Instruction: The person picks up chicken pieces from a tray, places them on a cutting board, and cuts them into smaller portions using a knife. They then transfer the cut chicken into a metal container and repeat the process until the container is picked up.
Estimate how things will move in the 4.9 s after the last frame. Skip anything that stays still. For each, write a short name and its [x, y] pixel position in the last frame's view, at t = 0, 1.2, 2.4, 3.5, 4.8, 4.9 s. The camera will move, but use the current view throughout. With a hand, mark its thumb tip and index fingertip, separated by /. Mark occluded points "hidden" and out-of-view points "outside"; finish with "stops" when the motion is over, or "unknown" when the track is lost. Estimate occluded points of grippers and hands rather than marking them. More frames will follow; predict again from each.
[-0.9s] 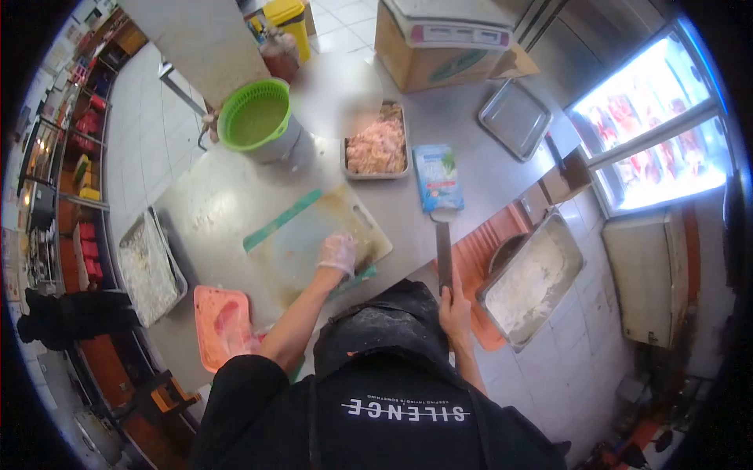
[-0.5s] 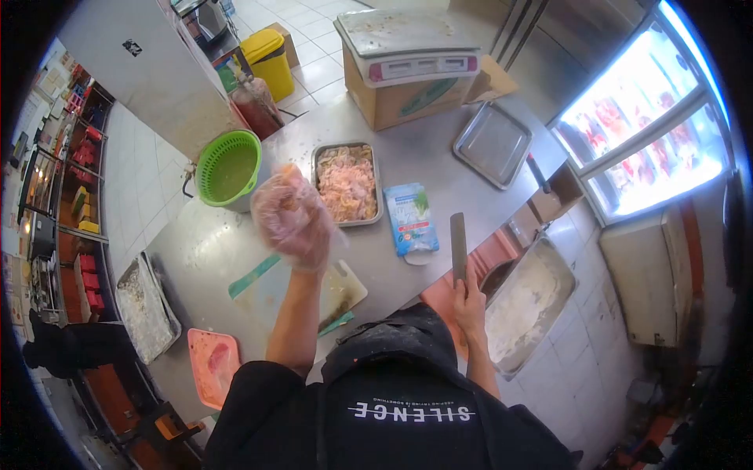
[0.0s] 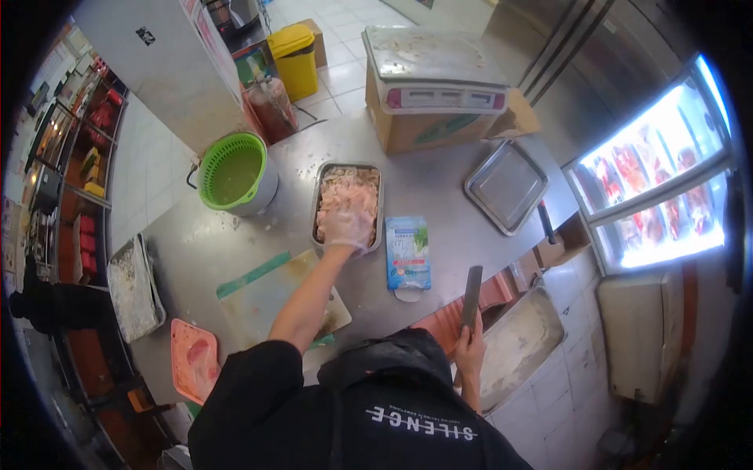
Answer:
cleaver knife with wooden handle: [471, 305] [489, 297] [304, 303] [277, 313] stops
left hand: [366, 216]/[358, 197] [340, 229]/[335, 229] [177, 316]/[189, 280] [209, 384]/[223, 365] [203, 432]/[203, 415] [195, 429]/[197, 411]
right hand: [467, 324]/[477, 308] [482, 312]/[490, 301] [327, 322]/[318, 303] [226, 318]/[232, 317] [216, 377]/[215, 369] [206, 386]/[203, 377]

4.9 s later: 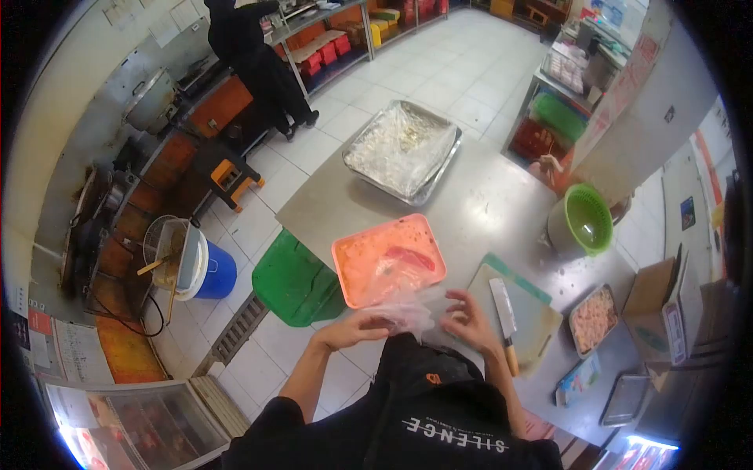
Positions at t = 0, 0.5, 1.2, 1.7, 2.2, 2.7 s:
metal container of cut chicken: [594, 320] [594, 320] [594, 320] [594, 320] [594, 320] [577, 354]
blood-stained clear plastic bag: [401, 274] [401, 285] [426, 286] [426, 282] [437, 277] [461, 297]
left hand: [389, 334]/[405, 320] [374, 315]/[372, 291] [400, 284]/[399, 279] [399, 280]/[395, 273] [423, 275]/[418, 260] [523, 334]/[531, 324]
right hand: [443, 315]/[444, 304] [467, 306]/[470, 299] [413, 311]/[411, 304] [412, 306]/[411, 298] [580, 340]/[574, 339] [564, 380]/[566, 377]

